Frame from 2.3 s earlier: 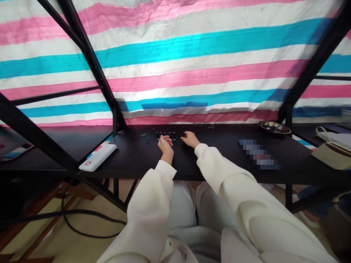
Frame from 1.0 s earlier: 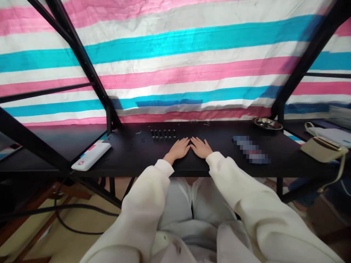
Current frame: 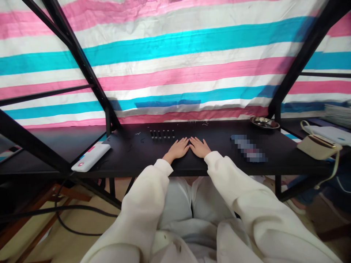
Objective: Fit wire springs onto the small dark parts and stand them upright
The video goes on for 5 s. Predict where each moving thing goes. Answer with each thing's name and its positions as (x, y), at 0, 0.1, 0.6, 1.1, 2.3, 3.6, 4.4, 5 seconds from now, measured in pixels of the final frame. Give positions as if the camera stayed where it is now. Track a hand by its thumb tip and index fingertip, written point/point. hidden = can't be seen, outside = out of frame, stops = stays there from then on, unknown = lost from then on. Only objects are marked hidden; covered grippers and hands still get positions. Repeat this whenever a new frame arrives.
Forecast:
small dark cylindrical part: (173, 134) (173, 134) (173, 134) (173, 134) (183, 136) (189, 140) stops

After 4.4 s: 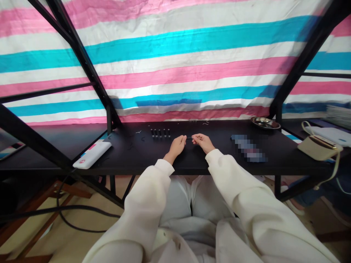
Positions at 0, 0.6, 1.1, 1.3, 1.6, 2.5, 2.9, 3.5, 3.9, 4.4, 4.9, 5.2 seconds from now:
small dark cylindrical part: (189, 138) (189, 136) (189, 138) (189, 138) (189, 137) (203, 126) (204, 127) stops
small dark cylindrical part: (169, 133) (169, 133) (169, 133) (169, 133) (169, 133) (169, 133) (169, 133) (169, 133) (169, 132) (170, 131) (188, 136) (188, 138)
left hand: (186, 137)/(186, 144) (185, 136)/(185, 143) (189, 140)/(188, 140) (190, 140)/(188, 140) (191, 140)/(189, 141) (186, 141)/(188, 141) (186, 142)/(188, 142) (186, 142)/(188, 143) (175, 137)/(170, 129) (172, 135)/(169, 129) (186, 137)/(185, 135) (187, 139)/(185, 136)
right hand: (193, 137)/(192, 137) (194, 137)/(193, 136) (194, 136)/(194, 136) (192, 139)/(192, 139) (189, 143)/(190, 143) (202, 129)/(203, 129) (204, 130)/(204, 130) (205, 134)/(207, 133) (205, 139)/(205, 137) (201, 140)/(198, 141) (192, 137)/(192, 136) (190, 136)/(190, 137)

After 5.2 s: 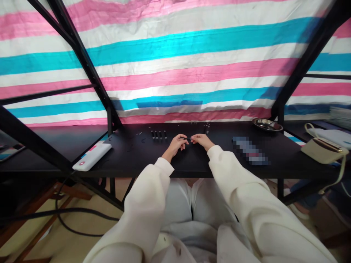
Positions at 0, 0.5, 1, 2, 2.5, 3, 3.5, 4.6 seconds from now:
small dark cylindrical part: (189, 140) (190, 140) (194, 137) (188, 139) (187, 140) (187, 141) (188, 142) (205, 131)
left hand: (188, 141)/(186, 138) (187, 143)/(187, 141) (186, 143)/(187, 143) (188, 138)/(185, 144) (188, 139)/(186, 144) (188, 140)/(186, 145) (189, 138)/(189, 142) (189, 139)/(188, 142)
right hand: (190, 138)/(191, 139) (191, 137)/(192, 137) (198, 133)/(199, 134) (189, 141)/(189, 140) (189, 141)/(188, 141) (188, 144)/(185, 143) (188, 145)/(186, 146) (204, 133)/(205, 134)

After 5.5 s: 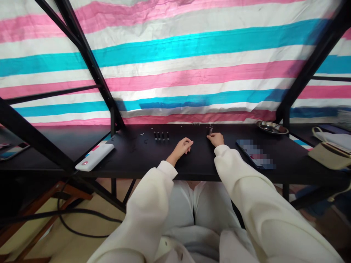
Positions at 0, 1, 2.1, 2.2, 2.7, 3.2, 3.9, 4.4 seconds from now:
small dark cylindrical part: (168, 136) (168, 136) (168, 135) (167, 135) (170, 137) (191, 141) stops
left hand: (193, 141)/(191, 144) (192, 142)/(191, 145) (175, 139)/(171, 133) (174, 140)/(166, 131) (173, 140)/(169, 132) (189, 143)/(188, 142) stops
right hand: (208, 136)/(208, 137) (212, 137)/(211, 139) (211, 142)/(211, 140) (208, 144)/(207, 142) (196, 145)/(196, 147) (194, 140)/(195, 139) stops

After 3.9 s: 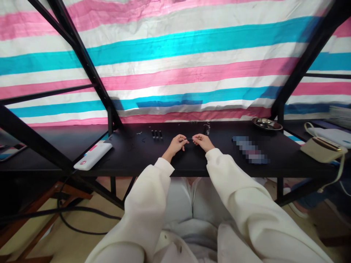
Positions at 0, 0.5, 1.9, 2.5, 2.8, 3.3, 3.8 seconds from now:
small dark cylindrical part: (190, 140) (190, 139) (190, 139) (189, 139) (189, 139) (190, 140) (206, 133)
right hand: (192, 138)/(193, 138) (192, 137)/(194, 137) (192, 137)/(194, 138) (192, 138)/(193, 138) (193, 141)/(193, 140) (191, 142)/(189, 142) (203, 135)/(204, 136)

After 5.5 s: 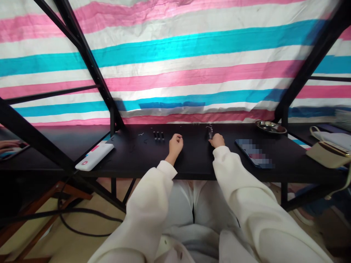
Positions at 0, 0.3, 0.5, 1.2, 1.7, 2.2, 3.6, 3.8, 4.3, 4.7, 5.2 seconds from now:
small dark cylindrical part: (163, 136) (162, 135) (162, 135) (168, 136) (189, 138) (193, 141) (192, 145) (193, 146) (192, 145) (209, 136) (209, 136)
left hand: (181, 140)/(181, 138) (168, 138)/(159, 132) (169, 138)/(159, 133) (172, 136)/(169, 134) (186, 139)/(185, 138) (188, 139)/(187, 140) (192, 145)/(192, 145) stops
right hand: (210, 141)/(212, 140) (209, 143)/(209, 142) (209, 142)/(208, 143) (206, 141)/(206, 142) (197, 140)/(197, 139) (199, 139)/(200, 140) (195, 149)/(191, 147) (195, 149)/(189, 146) (193, 147)/(194, 149) (206, 139)/(207, 141) (206, 138)/(207, 139)

